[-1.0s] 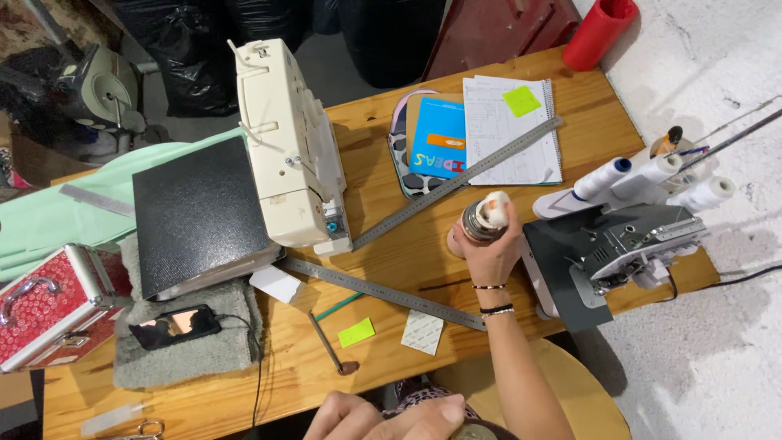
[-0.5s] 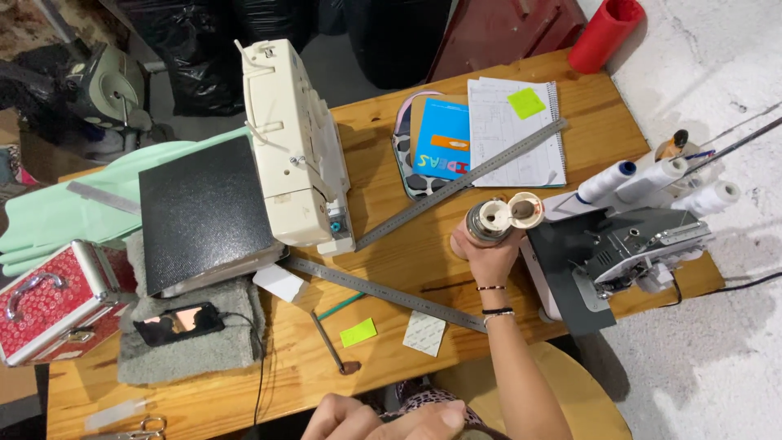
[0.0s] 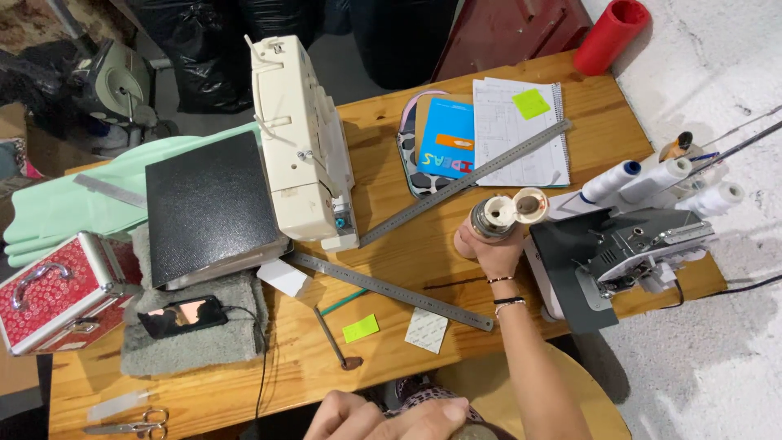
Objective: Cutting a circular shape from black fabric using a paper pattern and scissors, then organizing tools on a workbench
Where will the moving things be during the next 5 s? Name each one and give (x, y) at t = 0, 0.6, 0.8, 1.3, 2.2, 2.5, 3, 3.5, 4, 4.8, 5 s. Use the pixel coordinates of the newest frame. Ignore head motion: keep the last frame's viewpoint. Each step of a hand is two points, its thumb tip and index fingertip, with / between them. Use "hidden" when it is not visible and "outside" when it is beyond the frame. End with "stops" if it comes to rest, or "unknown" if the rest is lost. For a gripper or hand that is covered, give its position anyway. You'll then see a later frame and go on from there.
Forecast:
pink thermos with white flip lid: (484, 227) (541, 230) (546, 221) (539, 207) (548, 196) (550, 194) (550, 190) (550, 189) (523, 226) (489, 217) (490, 219)
brown mate cup with metal straw: hidden (415, 321) (417, 308) (406, 303) (401, 307) (401, 305) (402, 302) (404, 299) (417, 279) (439, 314) (439, 311)
right hand: (460, 230)/(505, 202) (509, 244)/(518, 192) (507, 261)/(492, 205) (521, 220)/(467, 203) (537, 207)/(466, 204) (534, 203)/(469, 201) (524, 199)/(470, 198) (531, 195)/(472, 191) (486, 250)/(514, 175) (468, 219)/(518, 196) (470, 222)/(520, 196)

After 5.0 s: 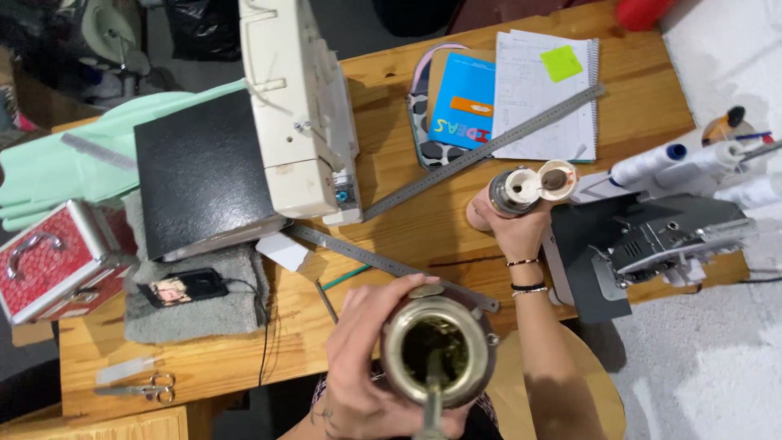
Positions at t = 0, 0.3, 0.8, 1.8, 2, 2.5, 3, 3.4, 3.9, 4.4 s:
brown mate cup with metal straw: (437, 346) (442, 347) (454, 383) (456, 420) (459, 420) (471, 423) (474, 438) outside outside outside
left hand: (470, 414)/(418, 282) (480, 413)/(419, 282) (429, 406)/(440, 320) (431, 402)/(438, 371) (431, 402)/(440, 371) (432, 406)/(445, 373) (436, 420)/(451, 390) (443, 430)/(450, 394) (459, 433)/(469, 403) (467, 422)/(482, 397)
right hand: (479, 203)/(537, 176) (488, 198)/(530, 179) (491, 201)/(512, 191) stops

